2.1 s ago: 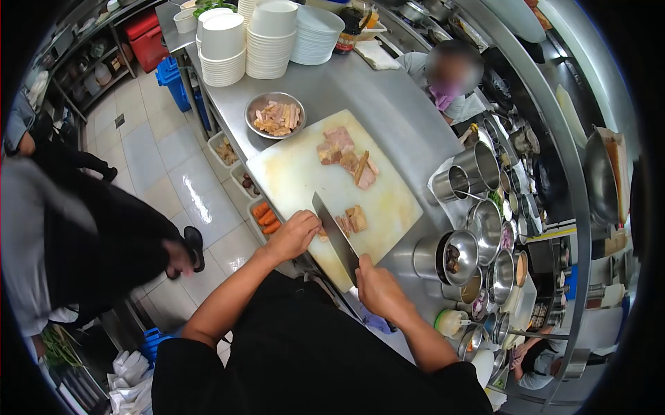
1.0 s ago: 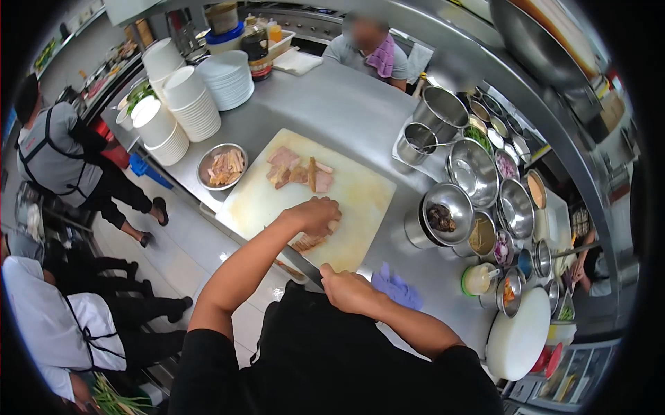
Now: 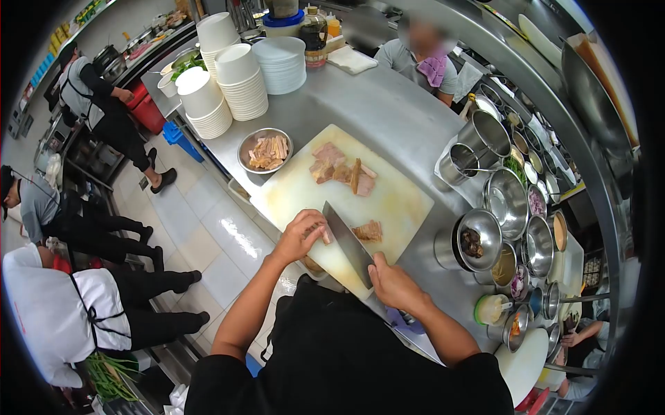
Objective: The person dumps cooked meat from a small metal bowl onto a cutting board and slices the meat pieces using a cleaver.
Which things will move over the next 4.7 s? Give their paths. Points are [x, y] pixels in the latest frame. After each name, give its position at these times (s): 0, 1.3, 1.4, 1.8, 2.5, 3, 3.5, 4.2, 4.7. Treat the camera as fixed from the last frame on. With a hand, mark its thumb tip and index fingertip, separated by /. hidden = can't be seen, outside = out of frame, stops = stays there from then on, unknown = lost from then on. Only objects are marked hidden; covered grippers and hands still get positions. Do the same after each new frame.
steel cleaver: [348, 242] [344, 242] [343, 241] [339, 238] [356, 232] [367, 251] [370, 252] [352, 247] [341, 246]
chunk of cooked meat: [324, 232] [325, 232] [325, 232] [323, 231] [320, 227] [338, 226] [330, 230] [323, 234] [330, 222]
left hand: [323, 229]/[325, 221] [320, 225]/[321, 222] [320, 225]/[322, 223] [319, 225]/[321, 221] [311, 234]/[313, 227] [329, 234]/[337, 217] [322, 239]/[325, 221] [318, 245]/[313, 239] [311, 238]/[311, 233]
right hand: [370, 269]/[378, 266] [371, 272]/[380, 269] [372, 270]/[380, 267] [370, 266]/[376, 262] [378, 262]/[387, 260] [384, 282]/[393, 280] [389, 283]/[396, 282] [376, 278]/[383, 275] [375, 273]/[379, 269]

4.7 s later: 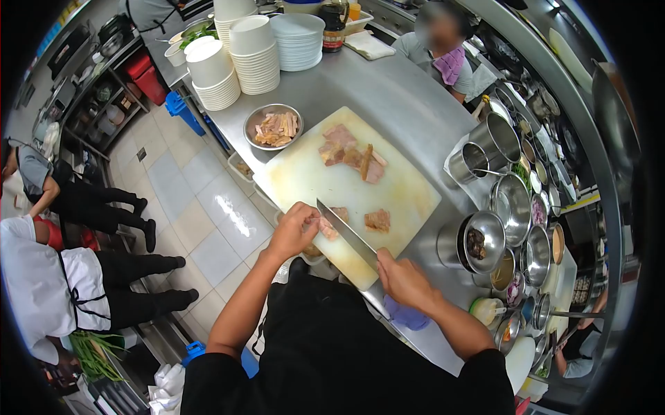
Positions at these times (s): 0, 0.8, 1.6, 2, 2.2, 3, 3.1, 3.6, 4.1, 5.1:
steel cleaver: [348, 233] [344, 239] [344, 236] [399, 235] [386, 254] [383, 248] [389, 244] [374, 263] [379, 251] [369, 243]
chunk of cooked meat: [339, 214] [339, 214] [339, 214] [339, 214] [340, 206] [338, 202] [338, 202] [336, 200] [338, 231] [349, 232]
left hand: [316, 223]/[316, 218] [314, 231]/[316, 227] [314, 234]/[314, 222] [350, 233]/[353, 221] [328, 207]/[339, 192] [340, 221]/[332, 215] [354, 232]/[345, 219] [334, 207]/[336, 192] [341, 239]/[342, 220] [344, 235]/[347, 230]
right hand: [381, 266]/[385, 262] [379, 267]/[386, 264] [375, 269]/[382, 265] [410, 276]/[417, 277] [408, 288]/[416, 290] [402, 281]/[408, 281] [405, 280]/[411, 281] [396, 293]/[402, 290] [394, 283]/[398, 280] [396, 293]/[397, 285]

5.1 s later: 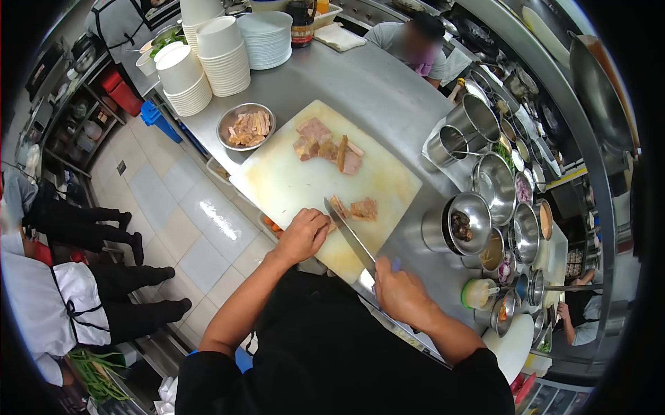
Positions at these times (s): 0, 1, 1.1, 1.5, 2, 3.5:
steel cleaver: [350, 234] [334, 235] [327, 226] [326, 228] [324, 237] [393, 232]
chunk of cooked meat: [329, 225] [322, 229] [322, 229] [317, 230] [313, 233] [364, 209]
left hand: [326, 229]/[328, 223] [319, 230]/[320, 227] [319, 232]/[320, 228] [314, 232]/[317, 228] [310, 235]/[314, 231] [372, 221]/[354, 188]
right hand: [383, 283]/[384, 274] [361, 276]/[363, 267] [357, 273]/[359, 263] [358, 273]/[359, 264] [355, 278]/[356, 270] [402, 258]/[398, 257]

